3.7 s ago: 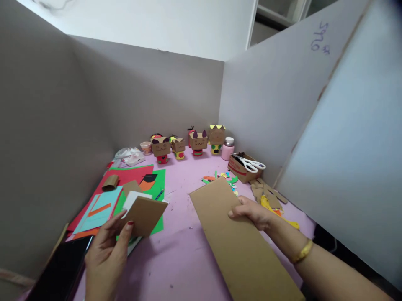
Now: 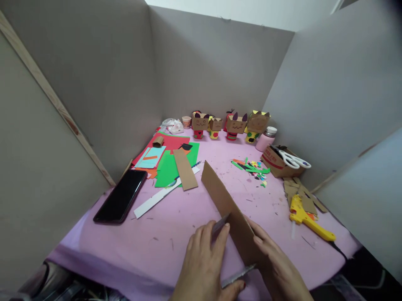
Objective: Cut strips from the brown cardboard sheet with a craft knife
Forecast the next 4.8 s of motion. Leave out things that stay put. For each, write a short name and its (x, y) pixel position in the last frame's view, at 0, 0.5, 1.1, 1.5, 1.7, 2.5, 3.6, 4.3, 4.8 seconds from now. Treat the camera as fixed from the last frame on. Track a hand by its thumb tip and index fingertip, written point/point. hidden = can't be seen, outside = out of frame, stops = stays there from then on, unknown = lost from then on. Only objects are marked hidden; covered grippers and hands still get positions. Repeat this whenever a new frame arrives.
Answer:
large brown cardboard sheet: (236, 221) (235, 219) (237, 219) (239, 213) (239, 213) (235, 215) (235, 217) stops
left hand: (233, 285)/(228, 227) (237, 283)/(221, 221) (237, 283)/(223, 223) (229, 274)/(218, 218) (231, 276)/(222, 219) (233, 280)/(224, 220) (235, 280)/(223, 220) (238, 282)/(226, 223) (234, 275)/(226, 222)
right hand: (254, 235)/(241, 218) (255, 235)/(242, 217) (258, 234)/(245, 218) (266, 225)/(254, 214) (265, 227)/(252, 216) (256, 233)/(244, 217) stops

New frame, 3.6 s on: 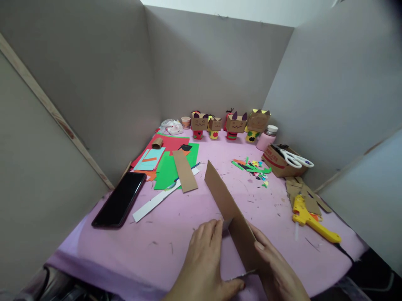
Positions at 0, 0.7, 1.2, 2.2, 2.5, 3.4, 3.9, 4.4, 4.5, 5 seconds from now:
left hand: (236, 286)/(223, 223) (239, 289)/(226, 226) (235, 281)/(226, 225) (238, 266)/(226, 226) (237, 268)/(226, 227) (242, 268)/(226, 224) (237, 267)/(223, 226) stops
right hand: (256, 239)/(242, 222) (256, 239)/(243, 222) (256, 239)/(244, 222) (257, 240)/(243, 223) (257, 240)/(242, 222) (263, 235)/(249, 223) (265, 233)/(250, 218) (256, 239)/(243, 222) stops

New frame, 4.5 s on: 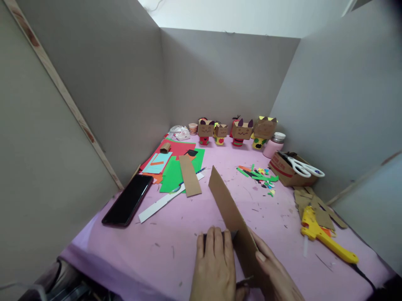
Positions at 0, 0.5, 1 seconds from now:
left hand: (236, 278)/(229, 233) (236, 275)/(230, 234) (245, 280)/(234, 230)

